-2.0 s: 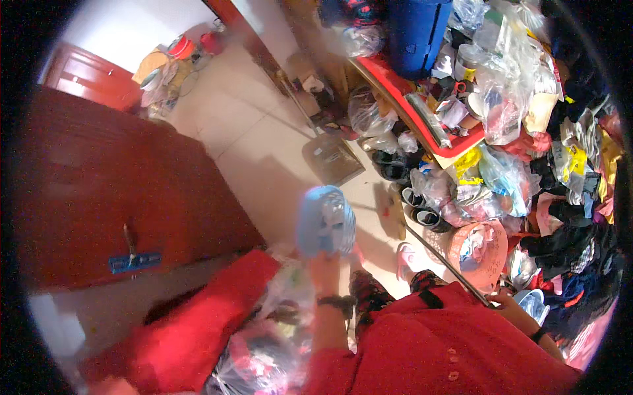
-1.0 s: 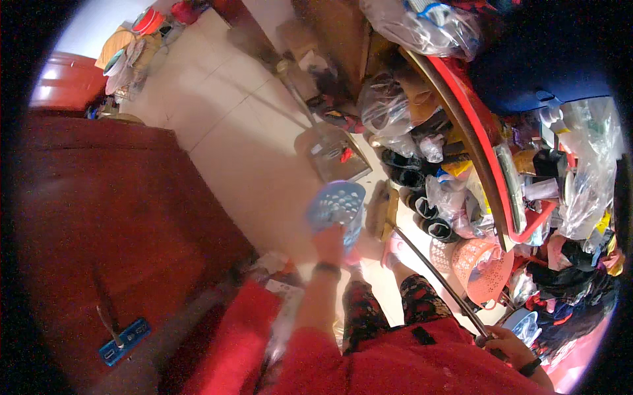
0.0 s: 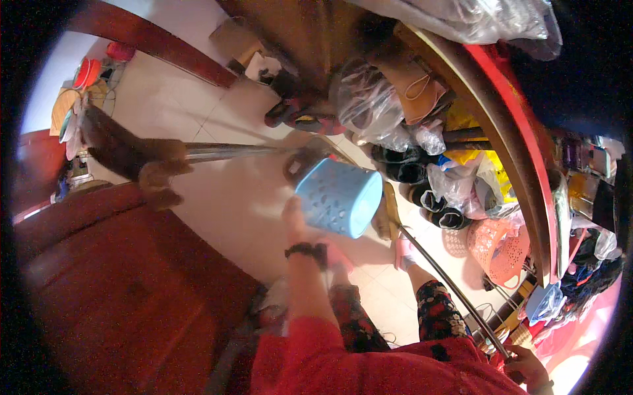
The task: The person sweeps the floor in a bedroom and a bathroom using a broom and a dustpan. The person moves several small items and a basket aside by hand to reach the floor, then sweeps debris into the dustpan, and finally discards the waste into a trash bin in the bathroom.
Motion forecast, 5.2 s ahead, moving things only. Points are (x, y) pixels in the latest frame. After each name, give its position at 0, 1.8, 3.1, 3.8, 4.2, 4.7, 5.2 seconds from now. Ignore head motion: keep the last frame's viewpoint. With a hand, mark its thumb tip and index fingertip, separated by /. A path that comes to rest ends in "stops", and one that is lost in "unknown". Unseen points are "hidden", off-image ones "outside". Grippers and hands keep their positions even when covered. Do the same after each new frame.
small blue plastic basket: (338, 197) (359, 254) (478, 318) (467, 322) (454, 321) (459, 324) (449, 353)
broom with metal handle: (445, 278) (465, 302) (507, 360) (522, 361) (505, 369) (490, 380) (506, 366)
left hand: (299, 193)/(305, 191) (371, 303)/(368, 293) (463, 340)/(463, 332) (453, 342)/(449, 333) (440, 338)/(439, 329) (447, 339)/(445, 333) (438, 368)/(435, 364)
right hand: (506, 369)/(503, 350) (507, 359)/(506, 358) outside (500, 389)/(496, 390) (492, 391)/(487, 394) outside (488, 392)/(486, 392)

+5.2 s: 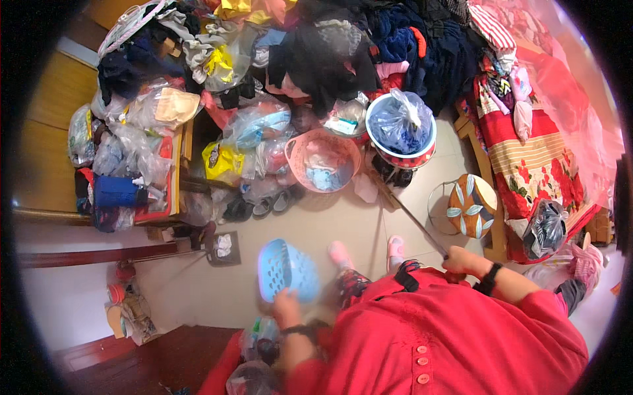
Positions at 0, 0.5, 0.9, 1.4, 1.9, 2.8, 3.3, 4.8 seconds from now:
small blue plastic basket: (288, 272) (296, 272) (318, 242) (367, 215) (393, 209) (432, 190) (442, 170) (446, 138)
broom with metal handle: (415, 220) (356, 243) (391, 242) (420, 247) (429, 245) (431, 254) (433, 260) (425, 262)
left hand: (294, 289)/(287, 287) (305, 291)/(298, 289) (327, 263)/(325, 261) (371, 239)/(371, 241) (388, 232)/(385, 234) (428, 211)/(427, 212) (441, 184)/(440, 182) (443, 154)/(444, 154)
right hand: (444, 265)/(450, 267) (419, 259)/(424, 257) (460, 273)/(461, 271) (485, 276)/(486, 273) (483, 282)/(483, 277) (479, 287)/(482, 288) (473, 293)/(475, 294) (472, 290)/(473, 291)

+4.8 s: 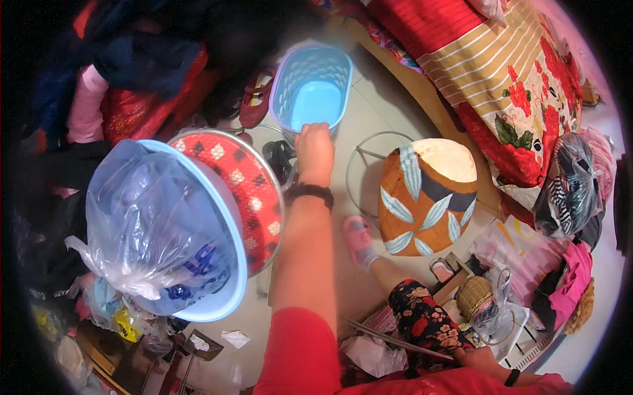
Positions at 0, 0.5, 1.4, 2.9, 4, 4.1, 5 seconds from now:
small blue plastic basket: (312, 91) (343, 175) (289, 282) (235, 255) (235, 203) stops
broom with metal handle: (381, 336) (365, 331) (300, 336) (270, 304) (302, 289) (306, 288) (310, 288)
black shoe: (242, 218) (242, 218) (242, 218) (286, 234) stops
black shoe: (280, 161) (280, 161) (280, 161) (280, 161) (303, 188) (299, 187) (285, 193)
left hand: (324, 131)/(327, 127) (349, 232)/(352, 225) (314, 314)/(312, 307) (255, 280)/(253, 274) (327, 285)/(319, 275) (332, 287)/(325, 278) (332, 285)/(332, 279)
right hand: (460, 359)/(463, 355) (452, 359)/(453, 350) (331, 254)/(337, 254) (295, 230)/(304, 228) (280, 189)/(289, 182) (277, 186)/(287, 179) (268, 176)/(264, 167)

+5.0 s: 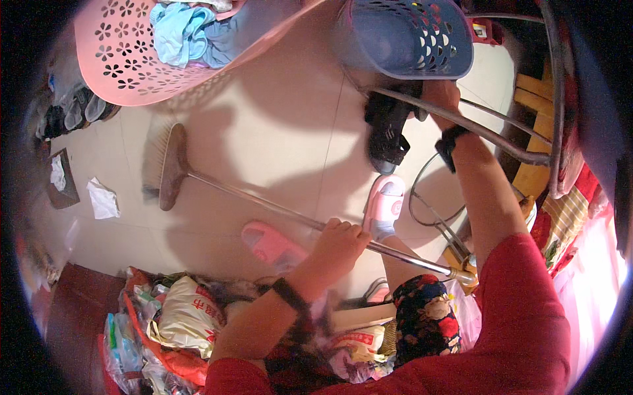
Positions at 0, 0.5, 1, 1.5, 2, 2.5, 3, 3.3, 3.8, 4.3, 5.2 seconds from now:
black shoe: (387, 131) (387, 131) (366, 135) (452, 90) (435, 86) (458, 85) (440, 84) (445, 82) (452, 78) stops
black shoe: (415, 99) (418, 96) (418, 96) (418, 96) (418, 96) (418, 96) (418, 96) (418, 96) (418, 96) (401, 93) (393, 94)
right hand: (421, 67)/(425, 58) (395, 128)/(405, 132) (373, 143)/(376, 145) (448, 80)/(454, 85) (432, 68)/(451, 69) (457, 85)/(471, 92) (432, 81)/(439, 75) (424, 65)/(432, 60) (419, 67)/(422, 56) (410, 55)/(413, 59) (399, 72)/(405, 63)

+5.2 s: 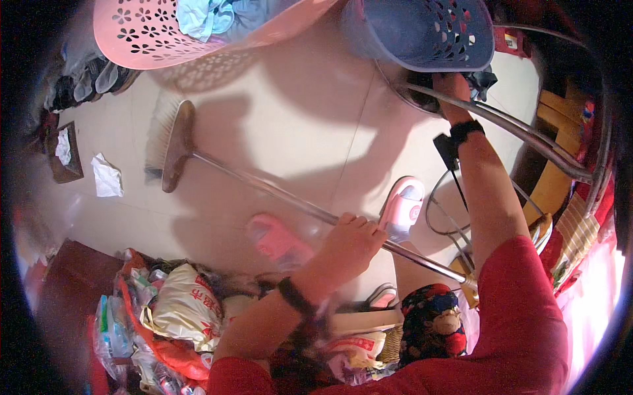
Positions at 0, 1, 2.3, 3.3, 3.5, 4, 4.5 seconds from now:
broom with metal handle: (309, 207) (256, 244) hidden hidden (59, 261) (92, 212) (46, 254)
white paper sheet: (107, 176) (107, 176) (107, 176) (107, 176) (107, 176) (100, 155) (74, 272)
black shoe: (425, 93) (473, 116) hidden hidden hidden hidden hidden
left hand: (368, 242)/(378, 232) (343, 292)/(354, 278) (155, 382)/(148, 381) (81, 300)/(80, 294) (73, 260)/(75, 255) (89, 171)/(91, 170) (62, 287)/(61, 282)
right hand: (431, 72)/(437, 64) (461, 362)/(473, 333) unknown

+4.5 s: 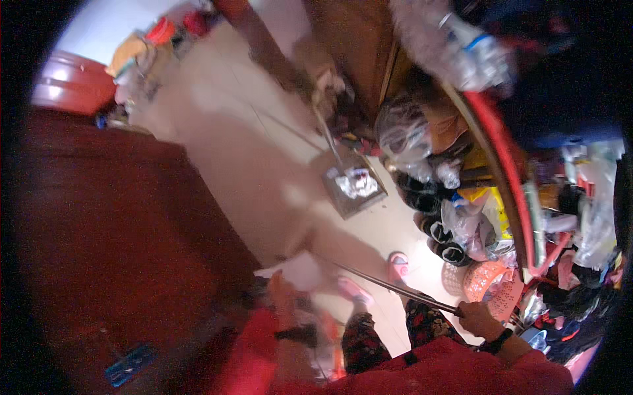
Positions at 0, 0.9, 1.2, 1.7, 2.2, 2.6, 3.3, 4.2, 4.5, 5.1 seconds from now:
broom with metal handle: (368, 277) (431, 329) (424, 347) (359, 298) (351, 281) (303, 243) (322, 227) (305, 292) (313, 289) (233, 187)
long-handled dustpan: (353, 184) (353, 184) (350, 182) (311, 166) (258, 126) (258, 122) (260, 125) (253, 120) (235, 107) (235, 96)
white paper sheet: (295, 272) (275, 35) (287, 115) (183, 117) (157, 103) (160, 88) (169, 67) (163, 67) (154, 54) (161, 40)
crumpled white paper waste: (356, 184) (356, 184) (357, 184) (310, 163) (259, 123) (259, 120) (260, 122) (255, 117) (235, 106) (235, 95)
left hand: (291, 278)/(283, 268) (270, 83)/(290, 45) (281, 98)/(289, 91) (163, 90)/(161, 83) (143, 79)/(138, 75) (145, 69)/(142, 64) (146, 73)/(147, 68) (145, 68)/(143, 63) (130, 55)/(133, 50) (141, 36)/(145, 34)
right hand: (461, 314)/(463, 310) outside outside (295, 333)/(294, 334) (285, 321)/(285, 323) (245, 298)/(244, 301) (266, 274)/(266, 282) (236, 315)/(238, 314) (252, 283)/(256, 284) (176, 234)/(176, 236)

